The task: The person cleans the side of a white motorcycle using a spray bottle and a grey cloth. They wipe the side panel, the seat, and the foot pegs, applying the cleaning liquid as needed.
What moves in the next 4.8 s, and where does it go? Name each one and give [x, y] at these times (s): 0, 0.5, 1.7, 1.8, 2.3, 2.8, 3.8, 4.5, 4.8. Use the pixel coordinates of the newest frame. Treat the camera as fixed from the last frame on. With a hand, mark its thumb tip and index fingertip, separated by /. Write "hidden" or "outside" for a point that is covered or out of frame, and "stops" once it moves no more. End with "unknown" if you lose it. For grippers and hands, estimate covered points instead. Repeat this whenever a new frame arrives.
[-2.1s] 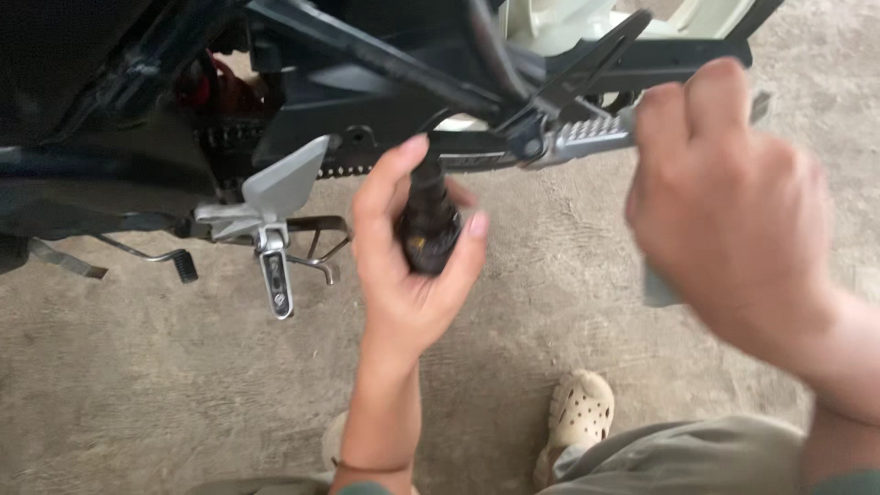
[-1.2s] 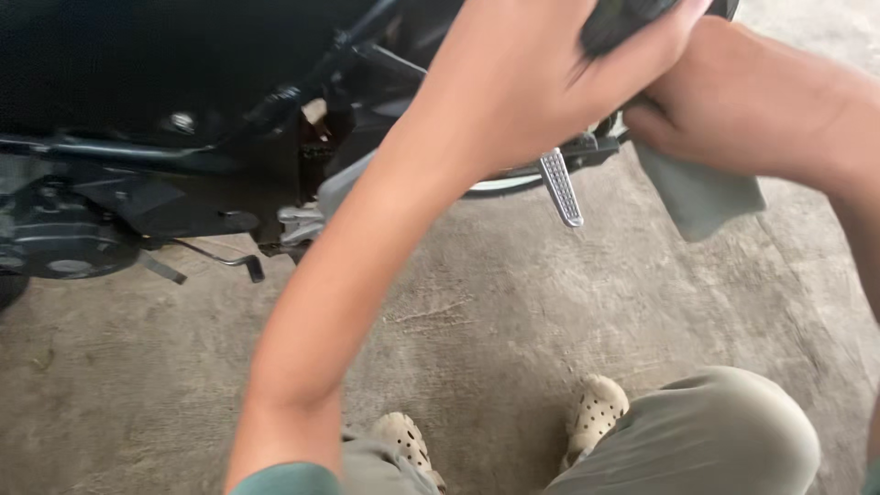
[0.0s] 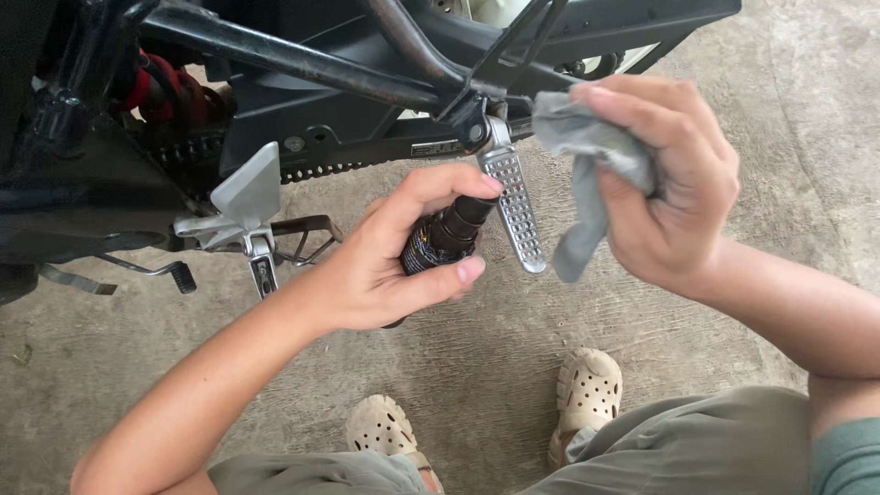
dark spray bottle: [437, 242] [424, 244] [456, 251] [456, 246] [435, 247] [438, 254] [425, 258] [412, 251] [423, 256]
grey cloth: [588, 162] [570, 182] [580, 170] [579, 172] [530, 182] [525, 180] [535, 227] [528, 219] [501, 139]
left hand: [480, 273]/[483, 196] [469, 243]/[471, 155] [486, 251]/[497, 208] [482, 244]/[491, 199] [469, 233]/[461, 182] [472, 241]/[463, 196] [474, 266]/[474, 254] [462, 260]/[450, 245] [466, 259]/[458, 240]
right hand: [609, 138]/[595, 98] [594, 132]/[567, 102] [592, 136]/[577, 119] [593, 145]/[578, 129] [536, 214]/[507, 219] [536, 229]/[506, 230] [535, 248]/[507, 254] [529, 236]/[500, 243] [501, 209]/[488, 208]

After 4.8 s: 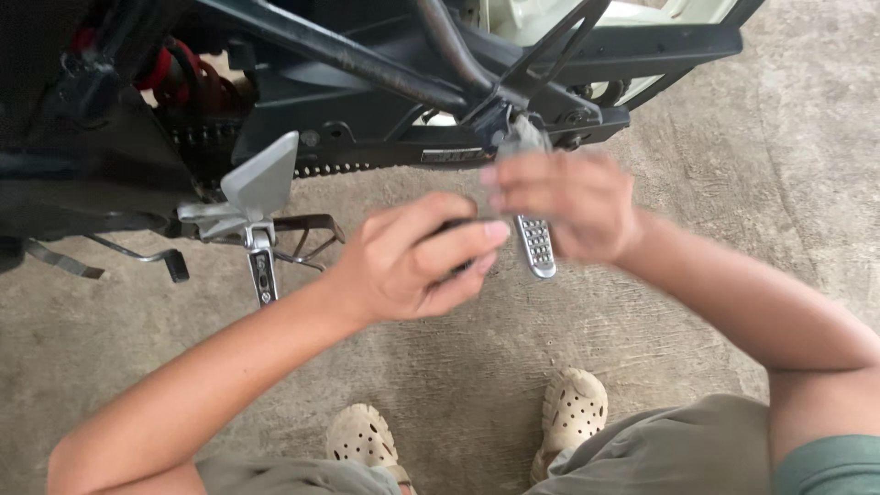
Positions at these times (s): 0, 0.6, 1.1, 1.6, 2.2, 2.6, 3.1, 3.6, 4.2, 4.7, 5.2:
grey cloth: [525, 148] [548, 229] [544, 240] [585, 207] [554, 306] [541, 238] [536, 238] [533, 240] [572, 212] [550, 217] [548, 229]
left hand: [490, 253]/[492, 229] [485, 254]/[482, 231] [488, 261]/[486, 239] [494, 264]/[494, 241] [490, 269]/[497, 250] [489, 263]/[495, 237] [491, 263]/[499, 241] [487, 264]/[492, 246] [493, 262]/[500, 242] [492, 260]/[499, 238] [497, 267]/[510, 246]
right hand: [520, 213]/[509, 210] [546, 259]/[519, 273] [540, 290]/[521, 298] [574, 247]/[570, 171] [539, 301]/[530, 270] [557, 230]/[532, 222] [533, 323]/[511, 252] [489, 324]/[551, 305] [580, 310]/[576, 205] [550, 265]/[529, 226] [564, 272]/[532, 235]

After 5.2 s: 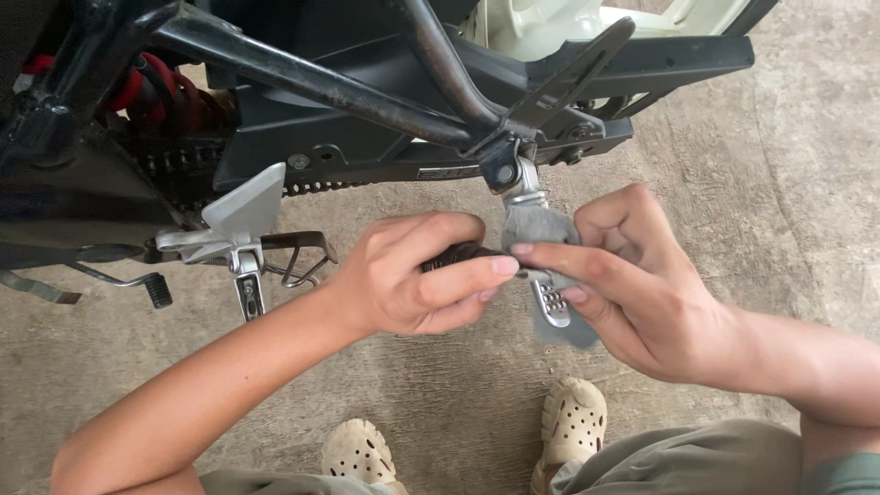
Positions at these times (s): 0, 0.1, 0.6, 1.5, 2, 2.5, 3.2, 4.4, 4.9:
grey cloth: [547, 241] [557, 254] [544, 277] [538, 226] [529, 228] [531, 256] [589, 362] [569, 310] [594, 288]
left hand: [494, 279]/[510, 263] [496, 284]/[514, 267] [497, 297]/[517, 279] [492, 273]/[502, 258] [490, 279]/[503, 262] [487, 278]/[495, 262] [494, 293]/[504, 282] [494, 279]/[500, 260] [493, 277]/[493, 256]
right hand: [563, 285]/[530, 247] [565, 278]/[534, 242] [552, 285]/[516, 267] [553, 250]/[517, 241] [547, 243]/[511, 243] [544, 284]/[516, 282] [595, 380]/[589, 336] [538, 309]/[530, 293] [540, 301]/[529, 286]

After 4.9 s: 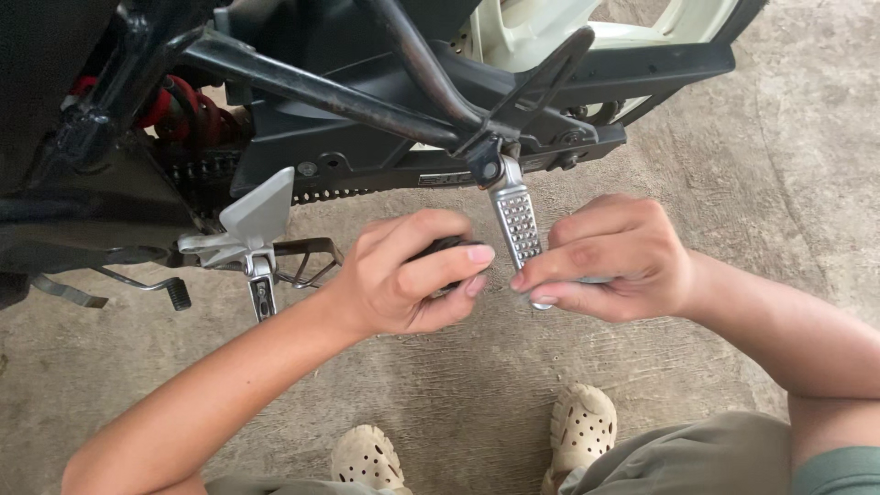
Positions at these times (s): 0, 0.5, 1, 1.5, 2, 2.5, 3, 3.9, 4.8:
dark spray bottle: [444, 256] [441, 256] [461, 277] [471, 255] [460, 247] [454, 258] [451, 256] [453, 258] [443, 254]
grey cloth: [584, 281] [586, 285] [606, 177] [604, 182] [594, 190] [556, 283] [552, 264] [581, 212] [573, 254]
left hand: [487, 272]/[483, 250] [485, 272]/[486, 250] [504, 271]/[507, 240] [501, 248]/[508, 204] [482, 233]/[496, 194] [479, 247]/[490, 213] [477, 262]/[492, 234] [479, 257]/[494, 233] [471, 240]/[483, 211]
right hand: [533, 294]/[522, 280] [534, 286]/[527, 277] [600, 150]/[589, 138] [587, 166]/[582, 146] [573, 176]/[571, 159] [549, 306]/[533, 292] [543, 312]/[527, 294] [524, 226]/[527, 216] [537, 260]/[524, 249]

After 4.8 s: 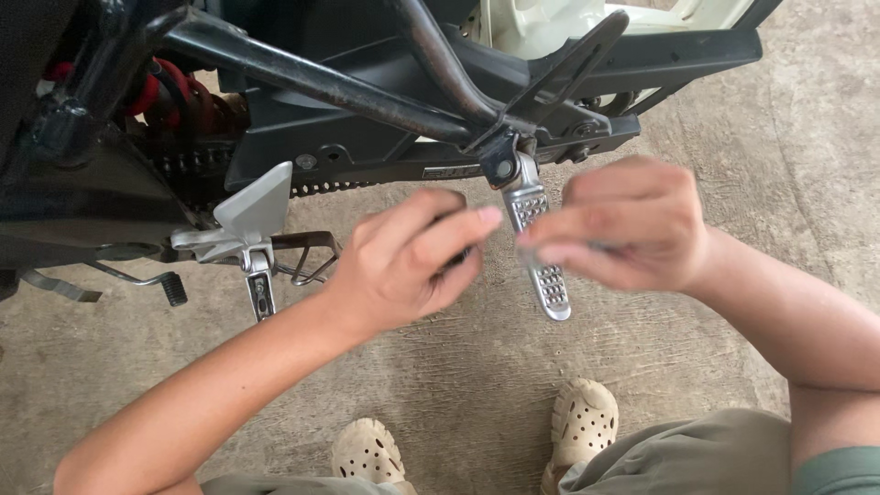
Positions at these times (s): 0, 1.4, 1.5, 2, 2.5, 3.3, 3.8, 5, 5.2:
dark spray bottle: [451, 247] [451, 226] [451, 225] [450, 216] [469, 185] [505, 121] [540, 145] [513, 171] [522, 177]
grey cloth: [584, 249] [554, 117] [609, 59] [552, 110] [647, 94] [607, 83] [538, 119] [563, 123] [593, 64]
left hand: [479, 233]/[492, 203] [472, 209]/[471, 163] [472, 208]/[472, 163] [476, 198]/[472, 150] [482, 192]/[528, 153] [523, 133]/[576, 65] [529, 130]/[581, 56] [504, 179]/[563, 105] [504, 180]/[562, 105]
right hand: [547, 255]/[533, 243] [573, 148]/[556, 131] [613, 122]/[603, 97] [558, 118]/[564, 99] [612, 102]/[647, 81] [598, 93]/[644, 63] [528, 111]/[546, 100] [545, 119]/[558, 109] [582, 85]/[603, 76]

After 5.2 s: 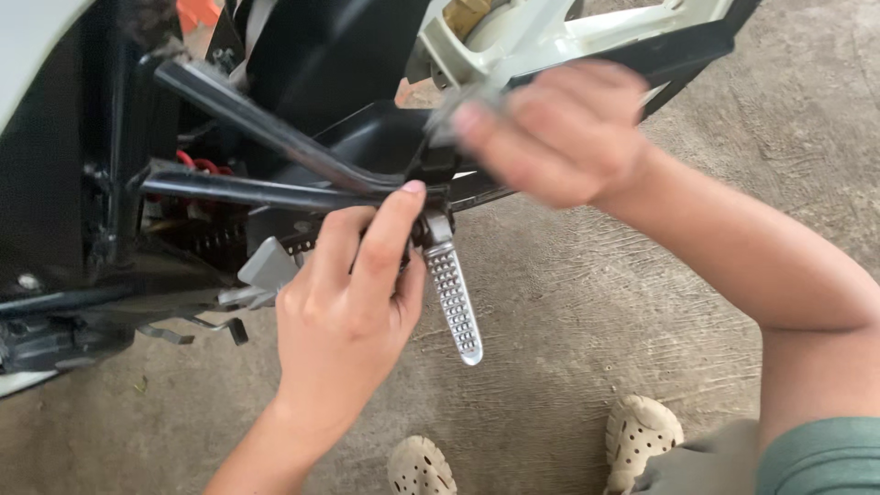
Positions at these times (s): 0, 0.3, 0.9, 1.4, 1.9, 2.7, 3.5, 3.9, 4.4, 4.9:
dark spray bottle: [399, 256] [397, 267] [399, 271] [397, 271] [390, 271] [349, 260] [356, 258] [362, 257] [381, 261] [385, 264]
grey cloth: [465, 110] [452, 123] [462, 172] [471, 142] [412, 161] [409, 142] [440, 146] [474, 134] [418, 138] [423, 182]
left hand: [404, 248]/[404, 186] [406, 241]/[403, 186] [409, 244]/[404, 186] [408, 244]/[400, 183] [406, 253]/[397, 190] [398, 265]/[376, 209] [407, 273]/[368, 209] [417, 271]/[381, 206] [417, 267]/[379, 199] [408, 258]/[371, 200]
right hand: [472, 128]/[466, 127] [447, 147]/[443, 139] [448, 176]/[452, 174] [460, 161]/[455, 156] [446, 159]/[421, 160] [434, 151]/[409, 141] [424, 163]/[414, 162] [447, 156]/[441, 154] [428, 149]/[409, 150] [424, 174]/[408, 176]

